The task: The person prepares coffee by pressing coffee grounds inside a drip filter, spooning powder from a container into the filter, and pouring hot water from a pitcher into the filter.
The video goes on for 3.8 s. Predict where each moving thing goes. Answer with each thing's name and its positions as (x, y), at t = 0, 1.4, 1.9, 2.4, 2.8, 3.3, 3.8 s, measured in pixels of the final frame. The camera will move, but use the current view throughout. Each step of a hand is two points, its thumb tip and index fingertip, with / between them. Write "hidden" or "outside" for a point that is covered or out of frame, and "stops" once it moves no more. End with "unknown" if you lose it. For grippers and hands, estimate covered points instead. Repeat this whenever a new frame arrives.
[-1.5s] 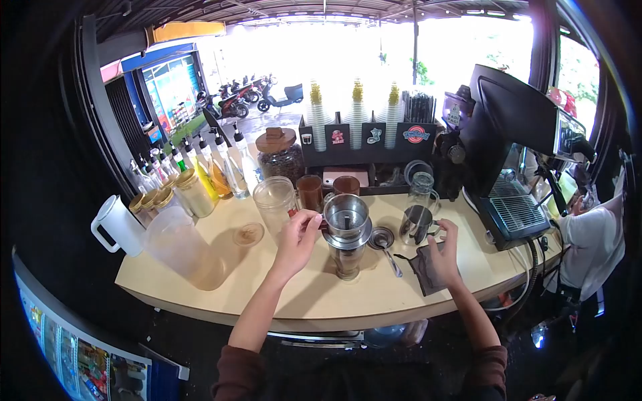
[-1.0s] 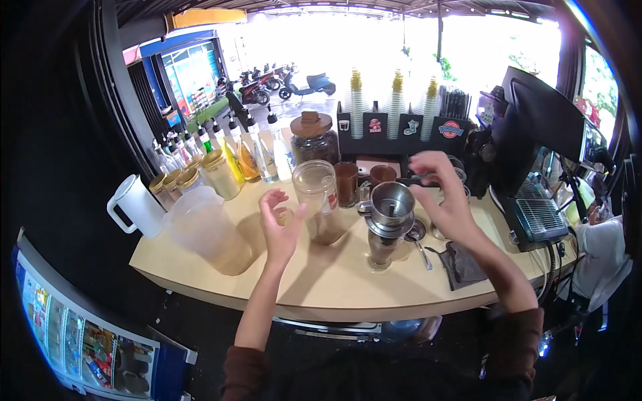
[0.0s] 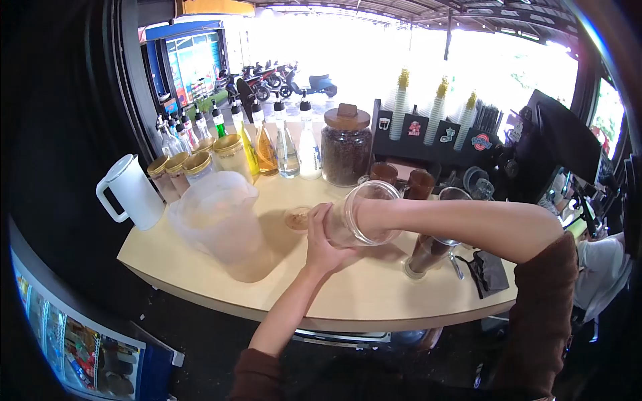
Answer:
clear plastic jar with red label: (359, 216) (348, 213) (350, 212) (354, 209) (349, 209) stops
white plastic spoon: hidden (356, 227) (363, 219) (368, 212) (400, 192) (482, 186) (487, 199)
left hand: (358, 245)/(330, 203) (355, 244)/(327, 204) (356, 242)/(326, 203) (356, 242)/(324, 203) (357, 244)/(323, 209) (368, 242)/(339, 210) (370, 243)/(342, 212)
right hand: (369, 239)/(362, 235) (370, 232)/(360, 225) (386, 211)/(376, 209) (399, 203)/(391, 205) (434, 190)/(430, 190) (508, 192)/(500, 187) (510, 207)/(505, 199)

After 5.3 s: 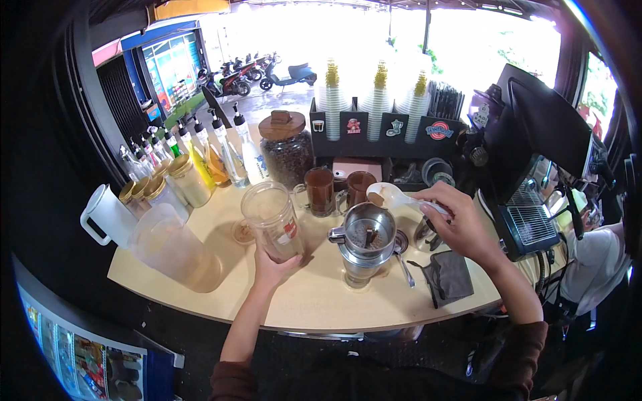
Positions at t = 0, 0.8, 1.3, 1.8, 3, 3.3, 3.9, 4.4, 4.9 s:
small stainless steel pitcher: (427, 236) (427, 236) (427, 236) (427, 236) (427, 236) (427, 236) (436, 235) (436, 239) (439, 216)
right hand: (424, 208)/(418, 198) (426, 212)/(418, 200) (433, 219)/(425, 206) (423, 215)/(414, 202) (402, 189)/(395, 174) (460, 218)/(462, 211) (450, 237)/(449, 242) (451, 235)/(450, 241) (455, 200)/(463, 203)

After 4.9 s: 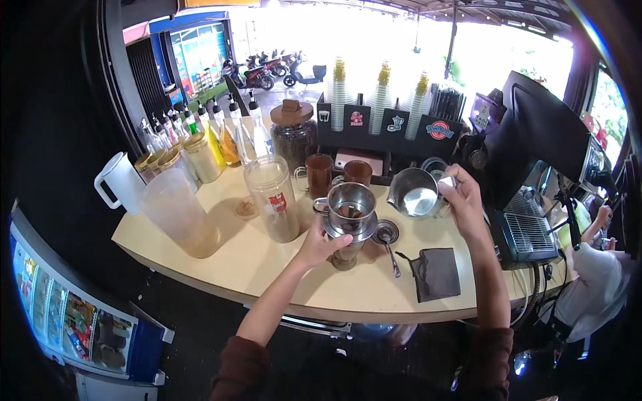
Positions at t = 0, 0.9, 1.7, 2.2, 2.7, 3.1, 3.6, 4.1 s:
small stainless steel pitcher: (415, 193) (351, 138) (340, 139) (345, 135) (338, 134) (393, 168) (424, 240) (215, 288)
left hand: (351, 238)/(338, 206) (353, 237)/(339, 195) (352, 238)/(341, 195) (352, 238)/(339, 197) (353, 237)/(341, 196) (352, 237)/(338, 201) (336, 238)/(312, 196) (221, 250)/(208, 221)
right hand: (436, 183)/(445, 187) (382, 153)/(398, 150) (372, 158)/(385, 148) (378, 150)/(391, 138) (370, 150)/(387, 139) (421, 158)/(430, 162) (452, 214)/(453, 224) (322, 251)/(328, 254)

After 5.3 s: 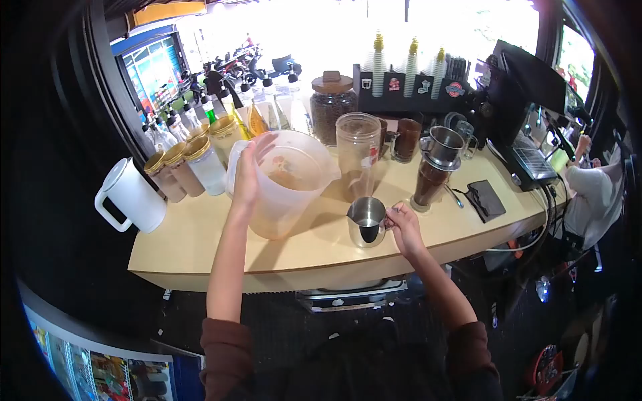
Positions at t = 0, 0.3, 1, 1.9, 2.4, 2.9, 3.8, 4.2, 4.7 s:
small stainless steel pitcher: (367, 221) (380, 219) (393, 218) (395, 218) (394, 217) (394, 218) (376, 212) (349, 209) (348, 207)
large translucent plastic jug: (283, 182) (307, 186) (325, 194) (323, 193) (324, 194) (324, 193) (303, 192) (266, 188) (253, 189)
left hand: (250, 141)/(270, 133) (297, 145)/(313, 139) (341, 164)/(347, 154) (344, 164)/(349, 156) (341, 163)/(347, 155) (341, 164)/(347, 155) (288, 162)/(305, 151) (220, 167)/(236, 149) (208, 187)/(216, 168)
right hand: (389, 208)/(394, 213) (401, 206)/(405, 212) (400, 202)/(407, 205) (404, 203)/(411, 206) (405, 204)/(412, 205) (406, 205)/(412, 207) (395, 197)/(404, 201) (371, 190)/(381, 196) (372, 190)/(382, 196)

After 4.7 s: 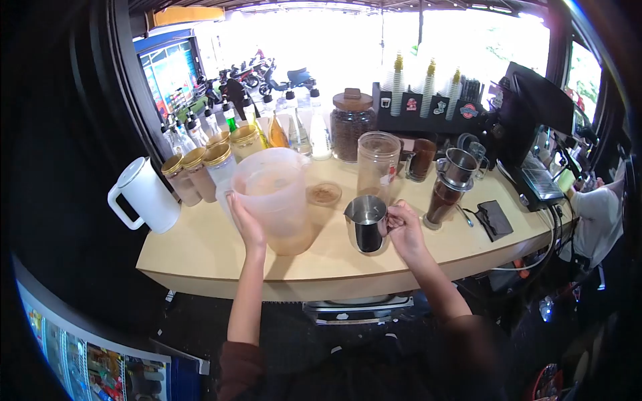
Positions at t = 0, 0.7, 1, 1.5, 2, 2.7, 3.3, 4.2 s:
small stainless steel pitcher: (367, 223) (489, 206) (512, 176) (497, 147) (490, 137) (488, 135) (489, 132) (494, 134)
left hand: (231, 194)/(239, 176) (430, 204)/(416, 172) (461, 189)/(437, 149) (455, 193)/(442, 170) (459, 191)/(444, 167) unknown
right hand: (391, 207)/(399, 213) (505, 194)/(511, 198) (522, 168)/(526, 171) (507, 137)/(512, 137) (498, 126)/(504, 124) (493, 124)/(501, 122) (492, 121)/(500, 120) (500, 123)/(508, 124)

